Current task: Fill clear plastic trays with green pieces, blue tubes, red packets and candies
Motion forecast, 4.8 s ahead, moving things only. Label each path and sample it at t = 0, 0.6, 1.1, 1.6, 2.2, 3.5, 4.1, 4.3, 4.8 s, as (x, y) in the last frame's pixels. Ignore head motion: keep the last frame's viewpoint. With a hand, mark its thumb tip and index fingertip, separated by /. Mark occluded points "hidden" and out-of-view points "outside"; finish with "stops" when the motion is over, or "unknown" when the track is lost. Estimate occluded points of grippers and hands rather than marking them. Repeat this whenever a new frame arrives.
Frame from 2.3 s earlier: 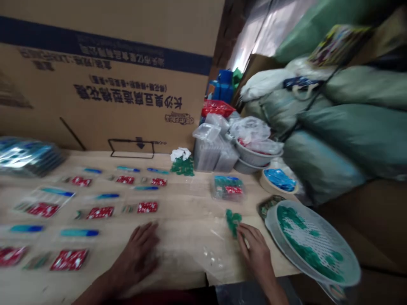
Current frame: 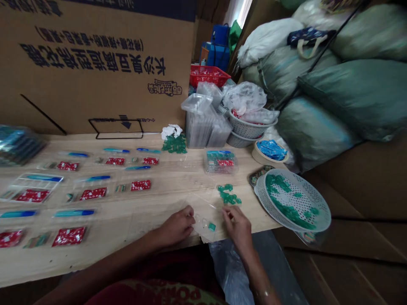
small green pieces: (226, 212) (203, 221) (197, 239) (202, 229) (204, 218) (203, 217) (197, 217) (197, 217) (215, 207)
left hand: (190, 226)/(192, 231) (203, 218)/(200, 213) (199, 238)/(197, 226) (199, 231)/(198, 218) (191, 229)/(199, 222) (204, 224)/(201, 220) (191, 213)/(194, 211) (193, 216)/(198, 215) (206, 213)/(207, 212)
right hand: (221, 210)/(218, 209) (201, 222)/(203, 225) (198, 241)/(198, 245) (206, 234)/(202, 234) (207, 224)/(203, 227) (205, 218)/(206, 219) (200, 219)/(195, 217) (199, 219)/(195, 217) (217, 209)/(215, 206)

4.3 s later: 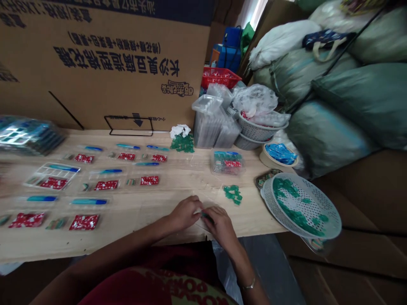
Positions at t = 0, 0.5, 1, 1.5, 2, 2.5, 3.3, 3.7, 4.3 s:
small green pieces: (203, 214) (222, 206) (197, 219) (194, 224) (196, 222) (197, 227) (193, 223) (194, 228) (193, 225)
left hand: (199, 214)/(204, 213) (213, 211)/(213, 211) (198, 223)/(193, 223) (195, 228)/(187, 227) (200, 225)/(193, 220) (199, 228)/(190, 220) (196, 222)/(192, 220) (195, 226)/(193, 223) (193, 223)/(188, 223)
right hand: (205, 217)/(201, 214) (223, 208)/(222, 206) (197, 220)/(202, 225) (194, 227)/(199, 234) (198, 225)/(197, 227) (199, 227)/(198, 231) (193, 223)/(193, 226) (196, 228)/(194, 227) (193, 226)/(194, 229)

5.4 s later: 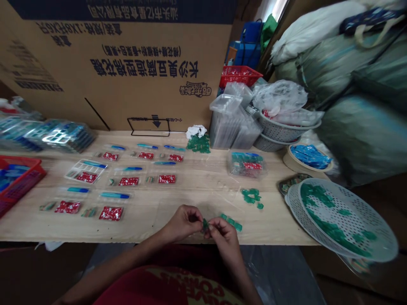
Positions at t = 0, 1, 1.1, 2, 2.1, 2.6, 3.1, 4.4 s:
small green pieces: (205, 225) (202, 226) (203, 224) (216, 212) (224, 217) (232, 212) hidden (222, 220)
left hand: (205, 226)/(203, 226) (203, 224)/(195, 222) (203, 222)/(194, 219) (213, 214)/(217, 209) (219, 216)/(224, 217) (230, 217)/(227, 211) (204, 210)/(207, 209) (206, 202)/(211, 194)
right hand: (209, 224)/(208, 229) (202, 230)/(206, 236) (207, 227)/(208, 230) (218, 215)/(214, 209) (237, 210)/(232, 205) (235, 215)/(239, 206) (212, 211)/(210, 214) (230, 188)/(229, 179)

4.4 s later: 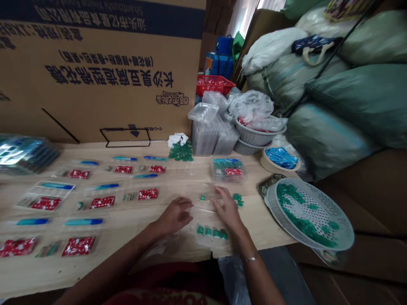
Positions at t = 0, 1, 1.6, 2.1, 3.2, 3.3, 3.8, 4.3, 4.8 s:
small bunch of green squares: hidden (232, 201) (236, 206) (233, 202) (232, 207) (228, 207) (214, 212) (203, 218) (205, 220)
left hand: (191, 216)/(195, 207) (204, 198)/(205, 199) (203, 199)/(205, 202) (205, 196)/(210, 198) (235, 215)/(231, 205) (233, 217)/(228, 206) (217, 216)/(214, 212) (205, 225)/(200, 221) (209, 225)/(203, 219)
right hand: (214, 198)/(212, 188) (231, 205)/(230, 201) (234, 210)/(231, 206) (234, 199)/(230, 198) (241, 202)/(240, 205) (240, 203)/(236, 204) (216, 215)/(214, 211) (247, 199)/(241, 195) (218, 215)/(213, 212)

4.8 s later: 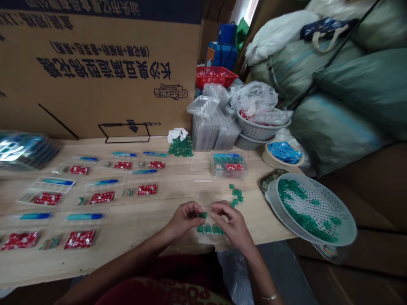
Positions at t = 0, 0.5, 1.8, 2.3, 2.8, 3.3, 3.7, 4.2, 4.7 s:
small bunch of green squares: (203, 215) (197, 221) (192, 224) (192, 228) (190, 224) (188, 220) (187, 216) (192, 217) (195, 224)
left hand: (207, 221)/(201, 215) (198, 220)/(196, 217) (193, 226)/(189, 225) (181, 225)/(187, 221) (193, 231)/(194, 236) (192, 231)/(201, 222) (190, 212)/(190, 213) (197, 222)/(194, 213) (200, 230)/(199, 229)
right hand: (216, 211)/(212, 208) (201, 220)/(196, 217) (195, 226)/(195, 224) (193, 231)/(187, 221) (232, 209)/(224, 204) (222, 196)/(215, 193) (219, 200)/(213, 197) (196, 222)/(195, 222) (203, 232)/(200, 233)

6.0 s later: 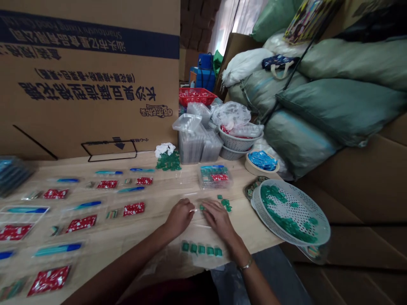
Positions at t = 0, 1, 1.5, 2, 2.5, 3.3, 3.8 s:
small bunch of green squares: (201, 208) (205, 212) (204, 216) (201, 220) (203, 208) (211, 209) (195, 225)
left hand: (192, 211)/(196, 214) (198, 215)/(206, 213) (203, 214)/(200, 220) (202, 221)/(198, 223) (195, 214)/(197, 214) (213, 212)/(211, 208) (197, 229)/(194, 222)
right hand: (207, 211)/(201, 204) (209, 217)/(206, 215) (208, 218)/(206, 219) (204, 225)/(201, 227) (205, 211)/(203, 216) (213, 211)/(212, 209) (198, 222)/(198, 225)

